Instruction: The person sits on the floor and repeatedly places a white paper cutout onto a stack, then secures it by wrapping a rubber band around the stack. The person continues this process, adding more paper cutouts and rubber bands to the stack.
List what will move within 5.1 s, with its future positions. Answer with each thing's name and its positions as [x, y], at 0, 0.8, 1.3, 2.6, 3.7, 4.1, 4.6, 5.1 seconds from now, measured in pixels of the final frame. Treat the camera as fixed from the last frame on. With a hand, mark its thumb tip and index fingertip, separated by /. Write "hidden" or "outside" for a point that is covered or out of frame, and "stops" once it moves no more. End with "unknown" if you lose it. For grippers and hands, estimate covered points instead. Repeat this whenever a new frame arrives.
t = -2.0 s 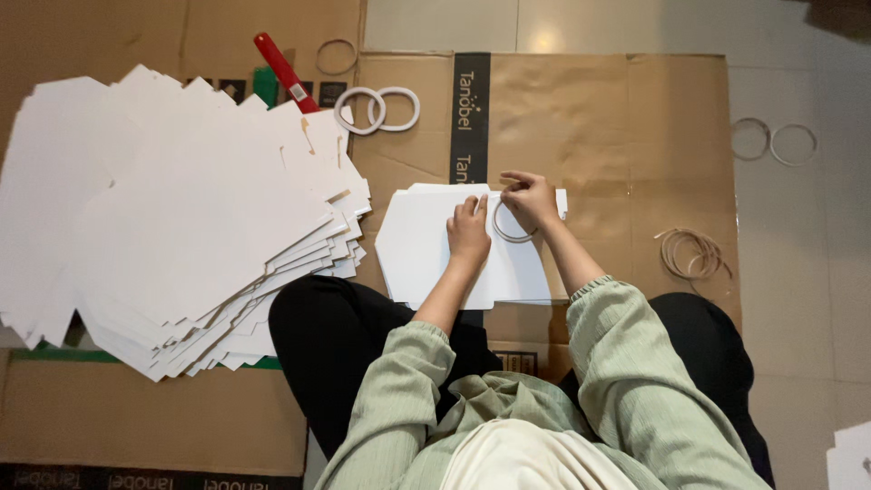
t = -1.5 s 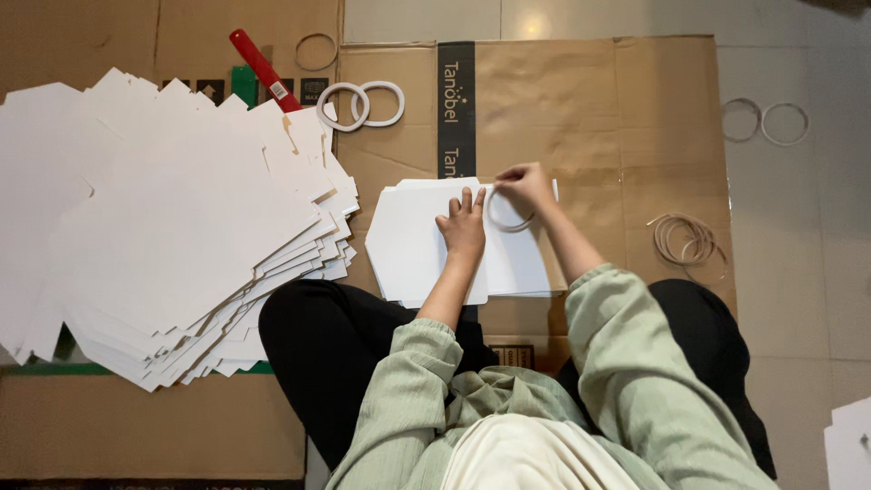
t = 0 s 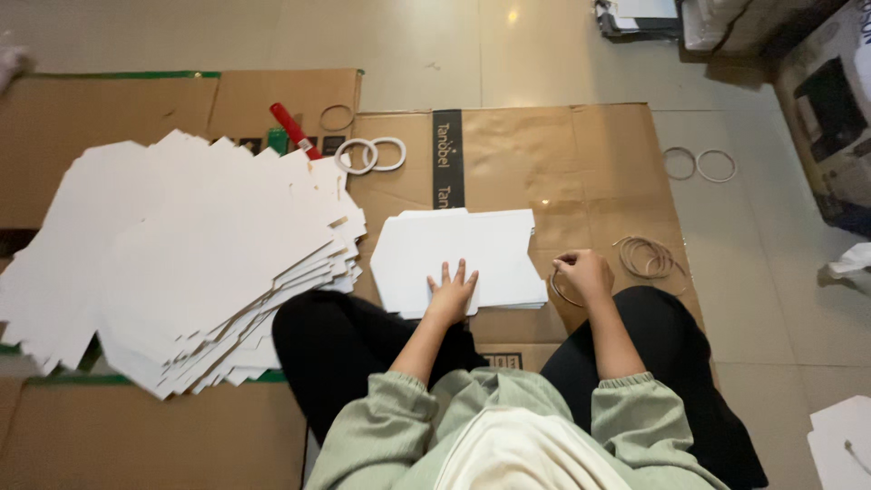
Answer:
thin roll of double-sided tape: [570, 283] [569, 280] [502, 324] [573, 281] [531, 217] [553, 215] [566, 197] [555, 272]
white paper cutout: [456, 263] [230, 263] [219, 266] stops
left hand: [459, 315]/[477, 274] [261, 273]/[272, 253] [443, 310]/[448, 302] [533, 315]/[546, 296] [463, 232]/[471, 204] [488, 227]/[491, 207] [518, 220]/[528, 211] [472, 314]/[483, 284]
right hand: [557, 265]/[558, 263] [567, 261]/[564, 255] [491, 303]/[491, 276] [539, 278]/[540, 277] [508, 201]/[513, 197] [534, 204]/[538, 196] [530, 201]/[533, 200] [540, 256]/[541, 254]

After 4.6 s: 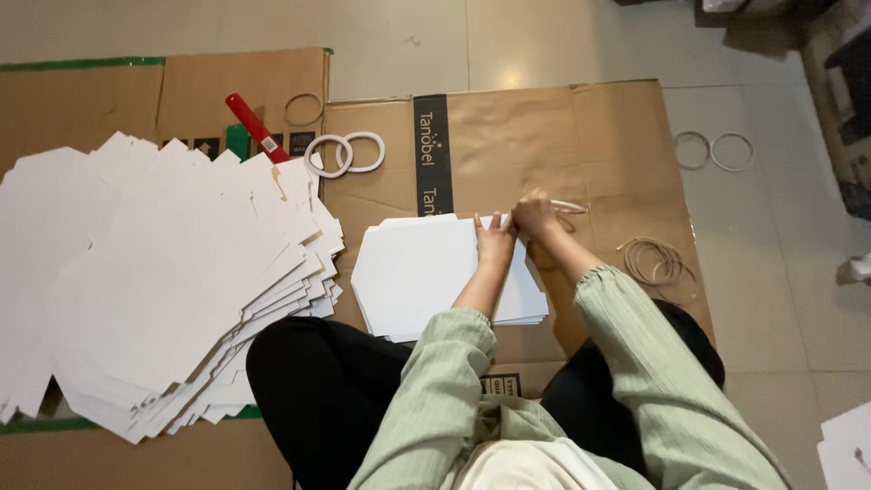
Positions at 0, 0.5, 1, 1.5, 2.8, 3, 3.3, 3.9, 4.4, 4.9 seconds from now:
thin roll of double-sided tape: [562, 207] [551, 317] [572, 342] [506, 358] [556, 359] [556, 356] [571, 306] [468, 244] [525, 229] [530, 227]
white paper cutout: [444, 276] [444, 276] [358, 236] [184, 291] stops
left hand: [508, 236]/[519, 224] [459, 352]/[470, 318] [310, 336]/[315, 312] [236, 358]/[243, 315] [467, 362]/[474, 338] [515, 356]/[532, 337] [523, 350]/[530, 335] [432, 260]/[434, 232] [431, 252]/[437, 225] [493, 236]/[502, 216]
right hand: [521, 211]/[525, 210] [533, 299]/[535, 294] [576, 321]/[564, 304] [496, 329]/[499, 298] [539, 343]/[548, 330] [550, 328]/[554, 322] [534, 299]/[536, 299] [453, 225]/[458, 195] [502, 214]/[506, 208] [509, 215]/[515, 208]

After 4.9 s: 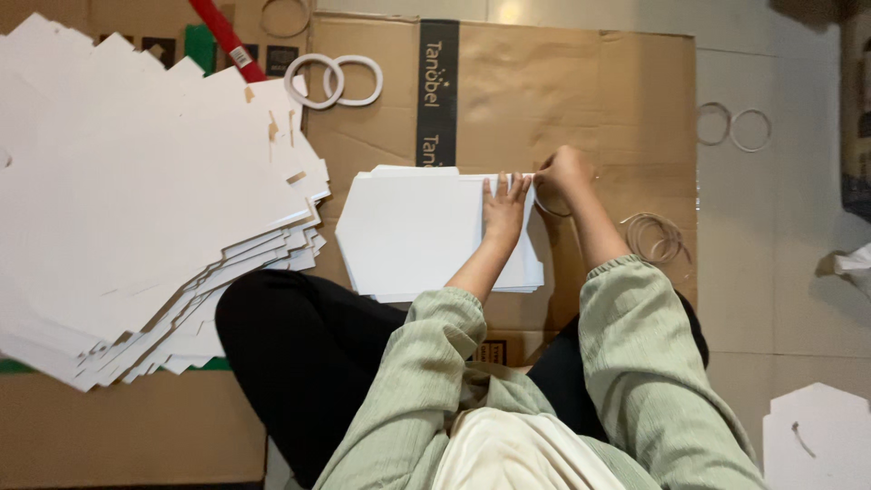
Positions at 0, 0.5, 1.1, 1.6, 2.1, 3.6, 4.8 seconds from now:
thin roll of double-sided tape: [555, 195] [583, 255] [606, 325] [535, 342] [502, 346] [584, 292] [559, 205]
white paper cutout: [435, 233] [435, 233] [470, 224] [140, 224] [113, 252] stops
left hand: [515, 201]/[528, 179] [496, 241]/[514, 215] [423, 285]/[425, 279] [179, 305]/[171, 277] [457, 353]/[470, 328] [534, 324]/[540, 304] [452, 220]/[459, 188]
right hand: [533, 179]/[541, 171] [562, 236]/[562, 237] [611, 299]/[609, 294] [518, 316]/[506, 299] [485, 327]/[486, 312] [549, 276]/[552, 277] [536, 180]/[542, 174]

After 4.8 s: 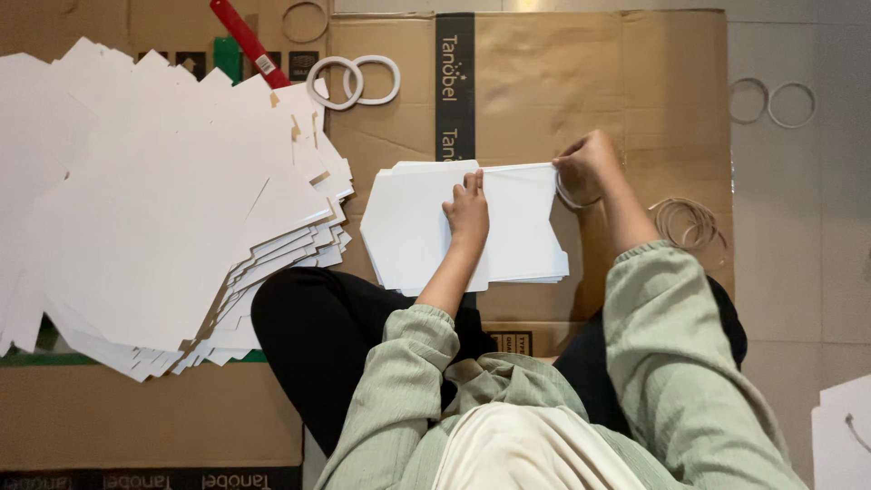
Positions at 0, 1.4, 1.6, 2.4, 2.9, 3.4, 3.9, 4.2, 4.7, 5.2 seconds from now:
thin roll of double-sided tape: [578, 186] [620, 317] [600, 391] [560, 369] [561, 333] [517, 320] [519, 311] [575, 311] [596, 301] [535, 213]
white paper cutout: [460, 227] [461, 230] [436, 192] [170, 249] stops
left hand: [471, 206]/[477, 175] [483, 312]/[484, 303] [385, 276]/[396, 271] outside outside [458, 327]/[468, 301] [472, 325]/[486, 300] [468, 325]/[483, 299] [543, 317]/[555, 297] [504, 261]/[514, 241]
right hand: [554, 162]/[560, 156] [617, 281]/[617, 271] [624, 350]/[621, 308] [555, 336]/[549, 313] [556, 295]/[553, 284] [503, 297]/[505, 288] [499, 291]/[504, 283] [563, 291]/[567, 280] [561, 280]/[571, 280] [519, 193]/[514, 187]

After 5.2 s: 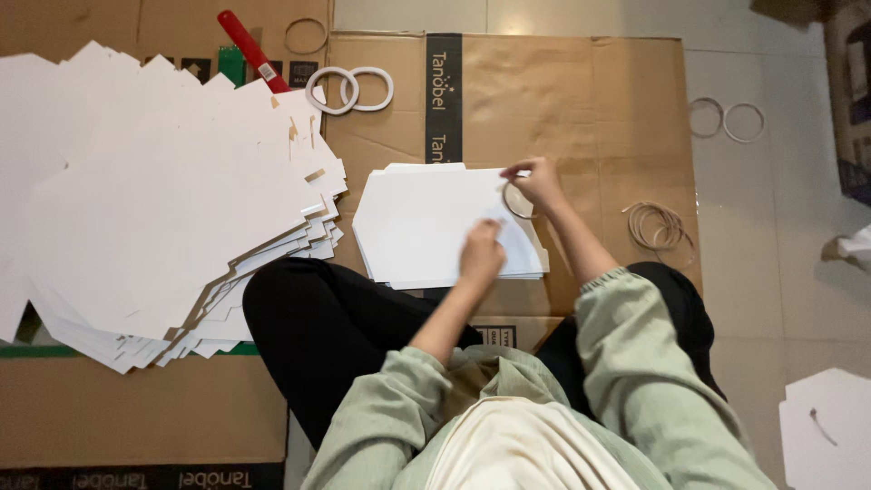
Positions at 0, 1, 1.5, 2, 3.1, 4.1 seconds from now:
thin roll of double-sided tape: [523, 197] [549, 184] [569, 171] [577, 243] [511, 299] [561, 294]
white paper cutout: [444, 225] [444, 225] [444, 225] [444, 225] [171, 208] [168, 229]
left hand: [494, 244]/[504, 225] [455, 194]/[463, 168] [507, 186]/[527, 163] [484, 266]/[489, 229] [228, 276]/[217, 237] [468, 305]/[479, 281]
right hand: [508, 179]/[504, 174] [531, 165]/[537, 159] [536, 162]/[542, 159] [567, 224]/[570, 222] [493, 281]/[497, 250] [550, 277]/[556, 267]

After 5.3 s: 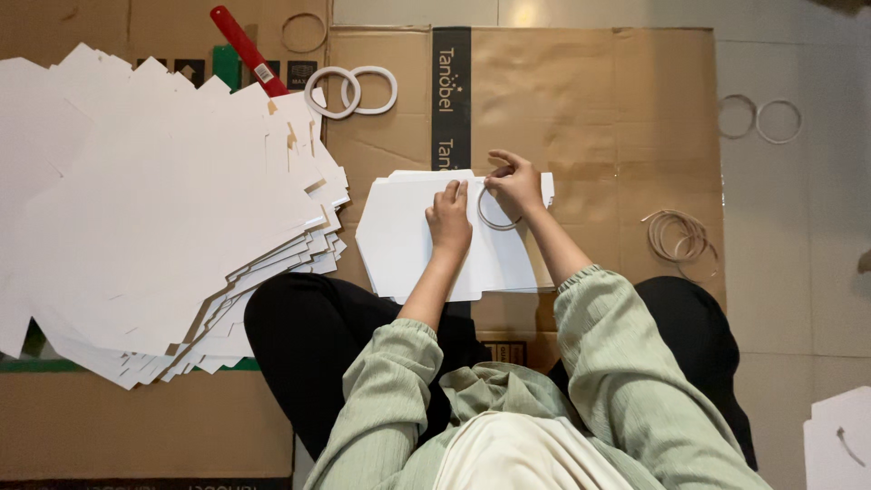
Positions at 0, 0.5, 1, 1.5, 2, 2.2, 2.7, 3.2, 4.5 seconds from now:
thin roll of double-sided tape: [501, 207] [570, 189] [595, 177] [610, 278] [633, 291] [622, 305] [523, 341] [510, 335] [606, 278]
white paper cutout: [452, 237] [452, 237] [452, 237] [452, 237] [459, 232] [294, 163] [174, 264] [167, 273] [167, 273]
left hand: [457, 215]/[466, 184] [462, 206]/[478, 180] [536, 197]/[550, 176] [500, 270]/[506, 239] [457, 298]/[459, 283] [261, 299]/[253, 285] [195, 298]/[187, 294] [472, 346]/[482, 320] [537, 324]/[557, 302]
right hand: [488, 182]/[491, 152] [547, 171]/[554, 165] [556, 176]/[561, 169] [604, 250]/[605, 246] [629, 271]/[626, 266] [617, 282]/[614, 275] [507, 321]/[501, 286] [495, 312]/[497, 281] [571, 260]/[572, 260]

